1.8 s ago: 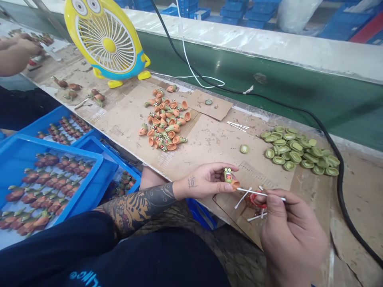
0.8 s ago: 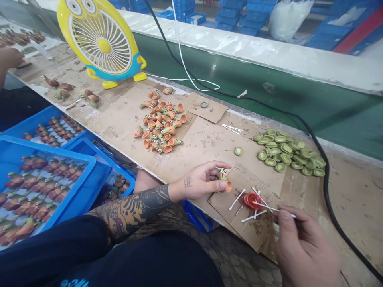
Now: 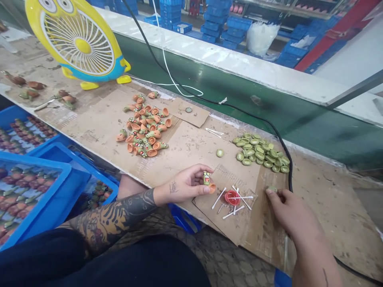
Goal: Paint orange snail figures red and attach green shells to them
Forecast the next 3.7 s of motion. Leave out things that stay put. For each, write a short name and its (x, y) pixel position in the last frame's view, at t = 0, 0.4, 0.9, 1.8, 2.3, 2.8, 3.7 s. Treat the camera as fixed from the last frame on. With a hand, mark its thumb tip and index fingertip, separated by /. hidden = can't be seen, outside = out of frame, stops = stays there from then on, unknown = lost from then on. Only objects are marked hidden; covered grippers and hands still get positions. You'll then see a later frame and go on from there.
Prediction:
orange snail figure with green head: (209, 183) (208, 182) (221, 207) (221, 223) (217, 229) (219, 226) (220, 237)
green snail shell: (271, 191) (275, 194) (235, 217) (231, 227) (228, 236) (235, 230) (234, 240)
left hand: (213, 192)/(213, 174) (211, 195)/(210, 177) (230, 242)/(226, 202) (229, 256)/(226, 225) (230, 279)/(223, 237) (232, 268)/(226, 227) (236, 282)/(227, 242)
right hand: (266, 189)/(273, 200) (272, 196)/(273, 193) (237, 225)/(234, 217) (234, 235)/(230, 232) (233, 245)/(229, 241) (238, 245)/(237, 230) (240, 251)/(235, 247)

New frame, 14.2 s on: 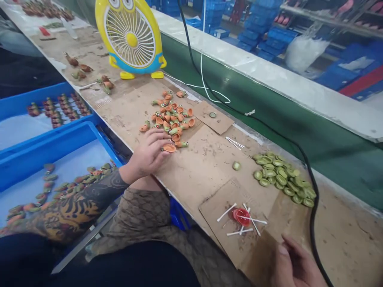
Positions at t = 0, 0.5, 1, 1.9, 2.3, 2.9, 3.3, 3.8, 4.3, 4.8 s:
white cotton swab: (253, 219) (248, 214) (265, 226) (234, 212) (242, 214) (258, 220) (269, 225) (241, 212) (254, 214) (256, 220)
orange snail figure with green head: (168, 147) (208, 193) (218, 197) (216, 203) (217, 205) (217, 196) (217, 199) (216, 199) (216, 195) (211, 186)
left hand: (173, 153)/(175, 145) (211, 180)/(215, 188) (226, 213)/(225, 193) (221, 212)/(220, 202) (218, 214)/(223, 204) (218, 204)/(224, 192) (220, 208)/(224, 192) (220, 209)/(226, 197) (218, 204)/(225, 194) (218, 198)/(215, 182)
right hand: (276, 238)/(279, 235) (250, 215)/(246, 210) (266, 228)/(263, 222) (238, 217)/(236, 212) (246, 217)/(242, 213) (261, 222)/(259, 220) (272, 228)/(270, 223) (244, 215)/(242, 211) (257, 219)/(253, 214) (258, 222)/(256, 220)

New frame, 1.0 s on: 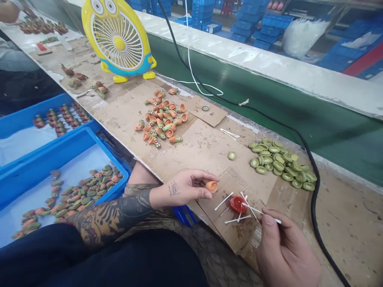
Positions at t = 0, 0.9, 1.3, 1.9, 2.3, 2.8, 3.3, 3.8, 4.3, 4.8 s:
white cotton swab: (262, 213) (228, 201) (235, 202) (254, 208) (263, 211) (234, 200) (245, 200) (252, 208) (238, 194) (227, 186)
orange snail figure with green head: (210, 187) (210, 194) (211, 195) (210, 187) (211, 189) (209, 190) (209, 186) (204, 177) stops
left hand: (216, 200)/(218, 183) (215, 202)/(214, 193) (212, 204)/(217, 194) (211, 194)/(218, 182) (213, 198)/(218, 182) (213, 198)/(219, 187) (212, 194)/(219, 184) (210, 188)/(208, 173) (208, 194)/(211, 177) (207, 190)/(209, 181)
right hand: (260, 213)/(258, 209) (230, 204)/(229, 201) (237, 203)/(235, 200) (255, 209)/(255, 208) (264, 213)/(265, 209) (236, 202)/(234, 198) (247, 203)/(245, 201) (253, 209)/(253, 208) (243, 194)/(242, 194) (230, 185)/(230, 185)

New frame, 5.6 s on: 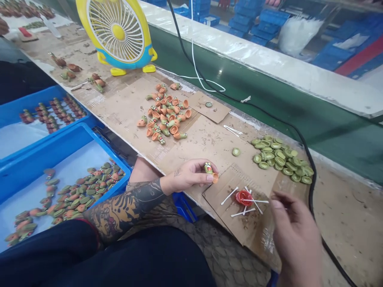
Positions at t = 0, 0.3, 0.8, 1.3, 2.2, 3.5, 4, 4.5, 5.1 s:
white cotton swab: (256, 201) (256, 201) (256, 201) (256, 201) (256, 201) hidden hidden (250, 198) (269, 208)
orange snail figure with green head: (211, 172) (211, 173) (213, 174) (220, 189) (218, 214) hidden hidden hidden hidden
green snail shell: hidden (263, 164) (279, 193) (282, 212) (229, 217) hidden hidden hidden hidden
orange snail figure with green head: (159, 138) (159, 138) (159, 138) (159, 138) (159, 138) (159, 138) (159, 138) (159, 138) (194, 157)
left hand: (218, 180)/(217, 175) (218, 182)/(216, 175) (219, 183)/(217, 175) (230, 209)/(228, 188) (232, 249)/(229, 213) unknown
right hand: (276, 199)/(275, 193) (258, 165)/(265, 164) (282, 192)/(273, 189) (280, 216)/(291, 209) (228, 219)/(231, 221) unknown

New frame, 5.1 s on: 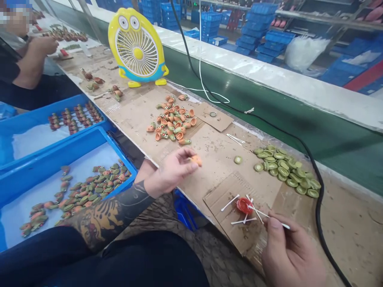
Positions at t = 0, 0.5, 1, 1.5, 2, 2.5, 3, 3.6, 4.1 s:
white cotton swab: (269, 217) (279, 219) (235, 200) (243, 201) (261, 212) (259, 206) (239, 196) (260, 210) (270, 214)
orange snail figure with green head: (195, 161) (216, 188) (216, 193) (218, 193) (217, 184) (217, 187) (216, 188) (216, 183) (215, 186)
left hand: (199, 165)/(195, 154) (217, 200)/(221, 185) (221, 201)/(224, 193) (221, 204)/(226, 192) (220, 193)/(225, 178) (220, 197)/(225, 182) (219, 197)/(226, 185) (220, 194)/(226, 179) (222, 199)/(221, 185)
right hand: (267, 216)/(265, 214) (282, 218)/(279, 219) (238, 199)/(235, 200) (243, 200)/(241, 200) (261, 209)/(260, 211) (264, 206)/(261, 206) (239, 196)/(237, 196) (259, 209)/(258, 210) (269, 214)/(269, 214)

